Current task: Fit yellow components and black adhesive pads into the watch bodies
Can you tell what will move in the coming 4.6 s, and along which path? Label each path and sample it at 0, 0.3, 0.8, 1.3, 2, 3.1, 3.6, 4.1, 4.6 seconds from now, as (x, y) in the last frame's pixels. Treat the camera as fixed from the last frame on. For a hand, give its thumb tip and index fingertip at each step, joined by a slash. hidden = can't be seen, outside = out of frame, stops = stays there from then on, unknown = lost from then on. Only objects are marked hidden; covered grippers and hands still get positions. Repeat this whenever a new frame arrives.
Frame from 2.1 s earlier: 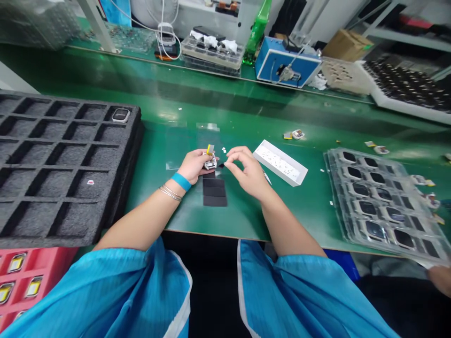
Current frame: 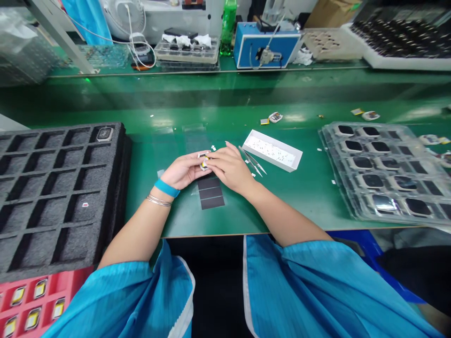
silver watch body with yellow battery: (205, 164) (206, 162) (122, 137) (106, 140) (99, 154) stops
silver watch body with yellow battery: (276, 117) (276, 117) (276, 117) (254, 112) (241, 109) (207, 155) (206, 154) (206, 153) (211, 158)
left hand: (205, 159)/(211, 152) (213, 163)/(213, 152) (136, 137)/(121, 121) (132, 142)/(121, 130) (202, 156)/(204, 147) (215, 173)/(201, 152) (216, 174)/(201, 152) (211, 164)/(199, 148) (212, 170)/(207, 151)
right hand: (209, 165)/(204, 168) (205, 168)/(204, 148) (211, 156)/(214, 144) (238, 121)/(238, 117) (238, 113)/(246, 106) (212, 165)/(207, 167) (214, 163)/(208, 165) (242, 144)/(236, 147) (215, 158)/(216, 160)

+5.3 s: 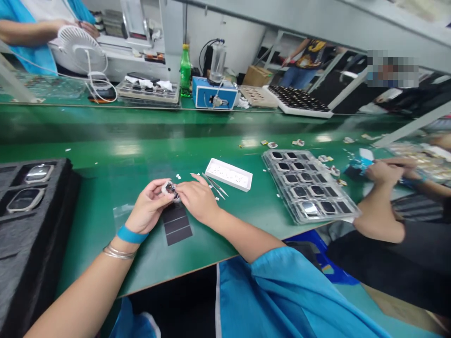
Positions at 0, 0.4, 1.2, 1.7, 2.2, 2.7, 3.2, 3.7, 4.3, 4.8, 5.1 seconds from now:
silver watch body with yellow battery: (170, 189) (158, 187) (167, 207) (149, 200) (150, 203) (158, 206) (158, 208) (165, 205) (163, 197) stops
small black adhesive pad: (170, 208) (170, 208) (170, 208) (170, 208) (170, 208) (169, 198) hidden hidden hidden hidden hidden
left hand: (175, 194)/(170, 181) (163, 188)/(159, 176) (179, 196)/(180, 191) (160, 189)/(160, 187) (163, 192)/(161, 189) (173, 194)/(170, 192) (173, 194)/(169, 194) (176, 200)/(178, 192) (166, 191)/(172, 184) (177, 195)/(179, 184) (176, 194)/(179, 183)
right hand: (177, 191)/(174, 195) (176, 195)/(177, 188) (177, 190)/(170, 185) (175, 203)/(173, 203) (173, 203)/(173, 206) (170, 199)/(177, 197) (171, 201)/(173, 201) (174, 188)/(175, 189) (173, 195)/(163, 195) (170, 203)/(168, 185) (179, 189)/(174, 170)

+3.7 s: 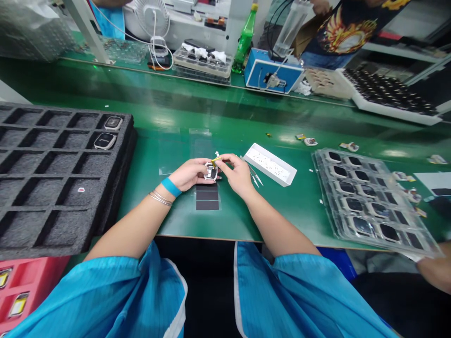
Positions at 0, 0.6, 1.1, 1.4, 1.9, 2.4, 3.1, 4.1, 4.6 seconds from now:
silver watch body with yellow battery: (211, 172) (207, 165) (212, 164) (214, 166) (207, 156) (191, 148) (82, 172) (98, 157) (99, 160)
white sheet of black adhesive pads: hidden hidden outside outside outside (264, 80) (204, 183) (216, 174) (224, 166)
left hand: (215, 173)/(218, 166) (206, 162)/(213, 157) (220, 167)/(221, 159) (220, 166)/(220, 157) (212, 157)/(213, 151) (202, 147)/(202, 139) (107, 172)/(78, 150) (118, 156)/(98, 142) (208, 146)/(208, 132)
right hand: (216, 161)/(215, 162) (211, 168)/(202, 166) (209, 173)/(208, 157) (223, 162)/(220, 143) (324, 70)/(305, 77) (268, 101)/(273, 99) (222, 182)/(220, 178) (226, 182)/(222, 163) (233, 165)/(222, 156)

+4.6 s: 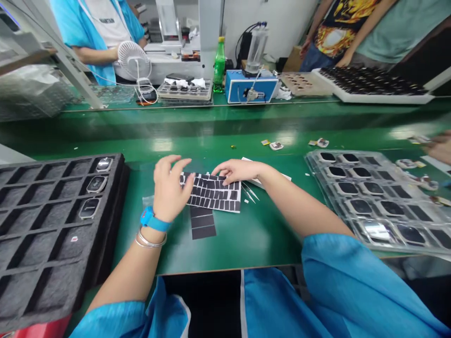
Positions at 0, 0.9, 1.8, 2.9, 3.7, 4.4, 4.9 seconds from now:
silver watch body with yellow battery: (276, 146) (276, 146) (209, 178) (198, 187) stops
white sheet of black adhesive pads: (211, 192) (196, 186) (193, 188) stops
left hand: (192, 175)/(190, 161) (176, 173)/(153, 154) (196, 177)/(205, 175) (208, 201)/(190, 180) (202, 195)/(194, 175) (206, 196)/(201, 179) (200, 194)/(197, 177)
right hand: (223, 186)/(211, 178) (215, 171)/(204, 165) (215, 183)/(198, 159) (206, 192)/(198, 196) (257, 168)/(252, 169) (212, 187)/(207, 193) (206, 204)/(202, 187)

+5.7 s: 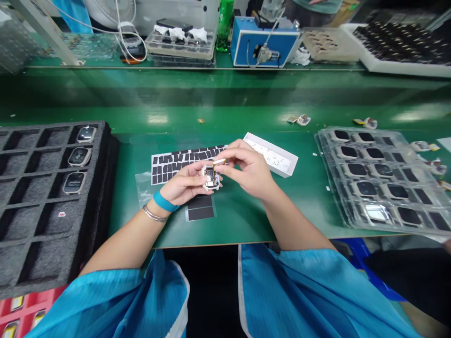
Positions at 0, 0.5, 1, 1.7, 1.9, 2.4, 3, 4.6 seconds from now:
silver watch body with yellow battery: (211, 177) (212, 179) (207, 151) (211, 151) (210, 151) (210, 159) (207, 169) (205, 161)
left hand: (209, 179)/(216, 165) (212, 179)/(219, 171) (209, 147)/(211, 141) (212, 145)/(211, 138) (212, 146)/(212, 139) (214, 152)/(216, 146) (212, 164)/(215, 159) (211, 161)/(214, 151)
right hand: (215, 167)/(216, 162) (215, 168)/(211, 159) (233, 153)/(229, 154) (227, 158)/(224, 161) (227, 160)/(224, 162) (224, 155)/(229, 155) (210, 169)/(217, 165) (207, 167)/(206, 147)

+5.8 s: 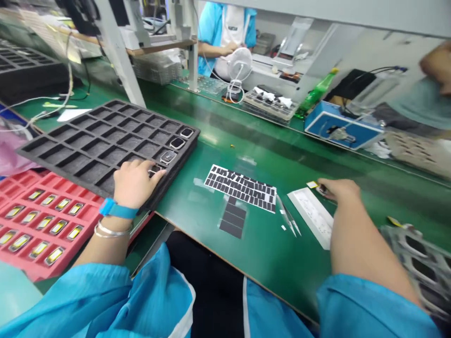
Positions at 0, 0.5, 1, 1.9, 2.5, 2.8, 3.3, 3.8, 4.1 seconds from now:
silver watch body with yellow battery: hidden (280, 193) (278, 192) (282, 193) (285, 195) (280, 191) (272, 189) (277, 202) (278, 203)
left hand: (166, 171)/(160, 167) (275, 206)/(279, 184) (272, 204)/(271, 184) (274, 215)/(270, 188) (274, 211)/(267, 185) (272, 197)/(266, 183) (270, 194)/(266, 182) (274, 205)/(272, 195) (274, 205)/(272, 196)

